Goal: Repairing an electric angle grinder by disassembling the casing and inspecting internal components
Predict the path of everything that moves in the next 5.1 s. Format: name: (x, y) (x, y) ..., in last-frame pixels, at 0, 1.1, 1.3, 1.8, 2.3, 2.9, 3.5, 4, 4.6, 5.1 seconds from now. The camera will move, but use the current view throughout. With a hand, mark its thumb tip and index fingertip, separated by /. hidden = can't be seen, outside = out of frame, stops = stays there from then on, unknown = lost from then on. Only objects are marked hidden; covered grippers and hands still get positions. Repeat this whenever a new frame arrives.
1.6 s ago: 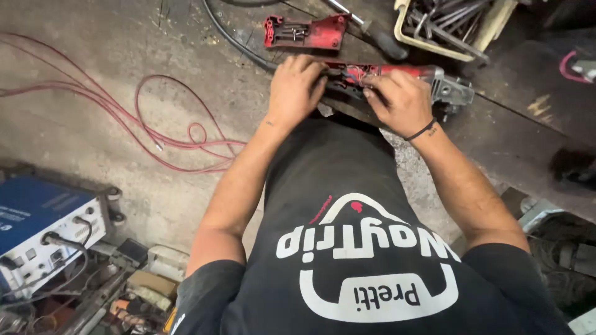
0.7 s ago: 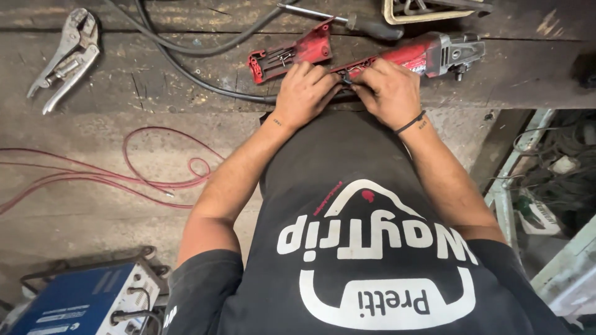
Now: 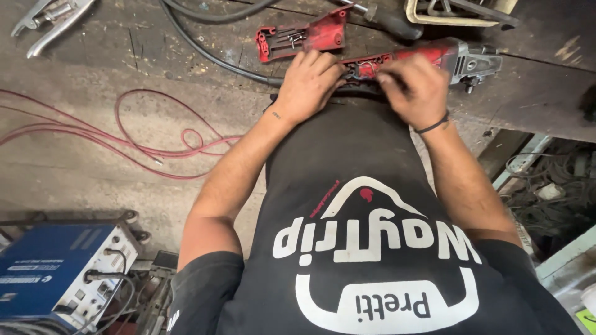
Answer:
red casing half with black trigger: (348, 74) (360, 75) (360, 73) (356, 75) (356, 75) (358, 75) (342, 78) (347, 77) stops
left hand: (346, 80)/(341, 70) (345, 79)/(352, 71) (341, 82)/(353, 77) (340, 92)/(352, 89) (350, 87)/(352, 76) (350, 79)/(344, 67) (315, 82)/(314, 73) (344, 80)/(343, 68) stops
right hand: (381, 72)/(382, 69) (393, 78)/(396, 67) (369, 89)/(370, 75) (366, 98)/(367, 92) (410, 69)/(419, 59) (401, 65)/(404, 57) (378, 76)/(386, 62) (361, 81)/(368, 57) (363, 77)/(371, 60) (363, 83)/(367, 59)

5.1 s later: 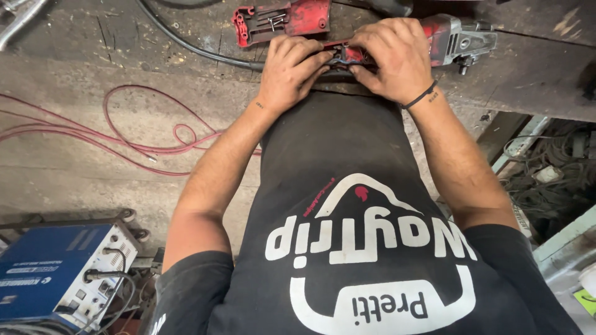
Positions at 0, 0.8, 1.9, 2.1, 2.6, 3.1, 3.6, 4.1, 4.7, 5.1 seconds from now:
red angle grinder with cord: (419, 45) (416, 45) (408, 45) (401, 47) (399, 47) (402, 45) (400, 47) (399, 45) (391, 49) (393, 49)
red casing half with screws: (282, 20) (282, 20) (282, 20) (288, 18) (282, 6) outside outside outside hidden hidden
red casing half with black trigger: (337, 58) (334, 59) (332, 58) (323, 60) (325, 59) (323, 53) (322, 54) stops
left hand: (329, 65)/(330, 54) (327, 66)/(328, 56) (309, 79)/(308, 49) (270, 45)/(258, 3) (265, 37)/outside outside outside outside outside (274, 38)/(271, 11)
right hand: (350, 66)/(352, 40) (345, 64)/(351, 39) (387, 74)/(393, 20) (389, 72)/(391, 19) (389, 73)/(394, 18) (387, 72)/(392, 16) (386, 72)/(392, 18) (386, 73)/(392, 16) (383, 75)/(389, 22) (383, 74)/(388, 24)

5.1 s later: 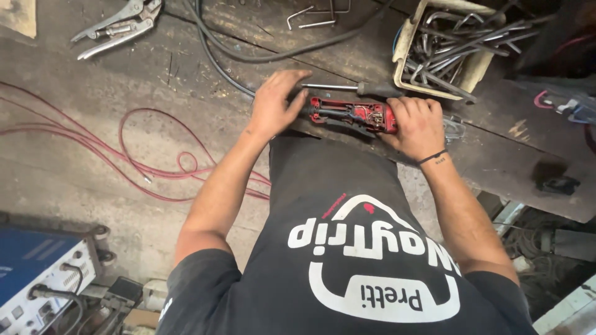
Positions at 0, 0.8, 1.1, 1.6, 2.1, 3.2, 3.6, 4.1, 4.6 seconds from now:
red angle grinder with cord: (391, 118) (390, 117) (391, 116) (389, 117) (387, 120) (344, 139) stops
red casing half with black trigger: (333, 113) (337, 113) (344, 113) (334, 112) (331, 116) (292, 120) (290, 118) (283, 128) (288, 126)
left hand: (306, 92)/(309, 74) outside outside outside (318, 70)/(322, 65) (309, 134)/(300, 101) (310, 134)/(301, 104) (304, 143)/(294, 114) (310, 137)/(300, 110)
right hand: (381, 135)/(390, 100) (378, 134)/(389, 97) (380, 133)/(389, 98) (380, 135)/(389, 99) (381, 141)/(387, 103) (327, 156)/(337, 122) (328, 154)/(343, 121) (326, 158)/(338, 124) (327, 155)/(342, 122)

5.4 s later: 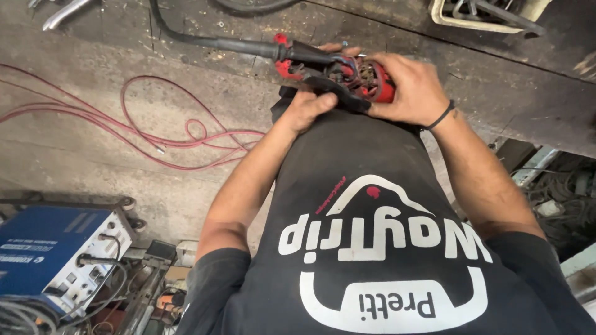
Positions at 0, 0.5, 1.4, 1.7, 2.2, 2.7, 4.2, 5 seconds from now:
red angle grinder with cord: (380, 82) (376, 86) (366, 90) (367, 88) (370, 85) (368, 84) (373, 75) (383, 73)
red casing half with black trigger: (312, 69) (311, 76) (303, 89) (302, 88) (305, 86) (304, 85) (297, 72) (293, 80)
left hand: (323, 90)/(337, 63) (319, 100)/(344, 51) (257, 82)/(276, 61) (254, 80)/(272, 58) (262, 69)/(278, 60) (274, 66)/(285, 62) (313, 75)/(303, 51) (306, 86)/(297, 65)
right hand: (367, 108)/(370, 57) (366, 109)/(360, 65) (360, 109)/(351, 71) (360, 110)/(353, 71) (360, 106)/(354, 69) (361, 104)/(359, 66) (355, 94)/(360, 53) (359, 96)/(366, 52)

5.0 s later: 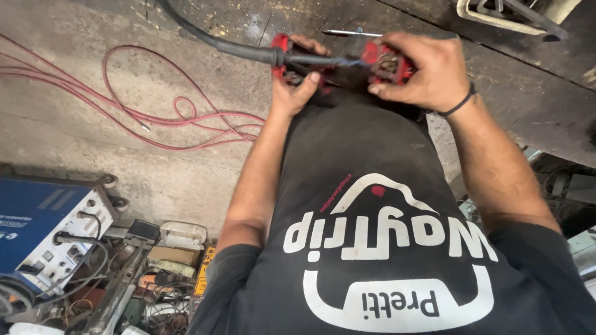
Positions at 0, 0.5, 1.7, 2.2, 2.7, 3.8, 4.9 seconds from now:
red angle grinder with cord: (399, 65) (420, 51) (371, 65) (391, 60) (385, 63) (385, 81) (411, 130)
red casing half with black trigger: (303, 65) (267, 60) hidden hidden hidden hidden hidden
left hand: (317, 72)/(308, 48) (263, 59)/(261, 30) unknown
right hand: (371, 87)/(383, 40) (391, 67)/(412, 19) (347, 82)/(360, 36) (390, 89)/(412, 42) (385, 90)/(404, 44) (388, 112)/(399, 57) (415, 152)/(408, 107)

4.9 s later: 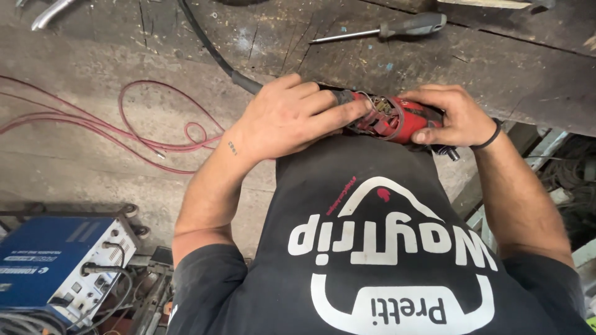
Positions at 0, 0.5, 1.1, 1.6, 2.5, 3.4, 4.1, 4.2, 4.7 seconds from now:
red angle grinder with cord: (402, 120) (401, 107) (411, 99) (410, 112) (404, 107) (412, 100) (407, 103) (407, 101) (402, 101)
left hand: (343, 125)/(363, 106) (338, 82)/(360, 73) (365, 126)/(358, 81) (398, 134)/(395, 102) (395, 122)/(391, 90) (390, 112)/(390, 79) (386, 111)/(388, 78) (385, 110)/(387, 78) (377, 118)/(378, 83)
right hand: (413, 143)/(400, 101) (409, 132)/(404, 89) (440, 99)/(400, 100) (443, 81)/(395, 90) (467, 90)/(444, 93) (463, 131)/(463, 128) (463, 134)/(459, 124) (464, 135)/(461, 123) (442, 152)/(423, 95)

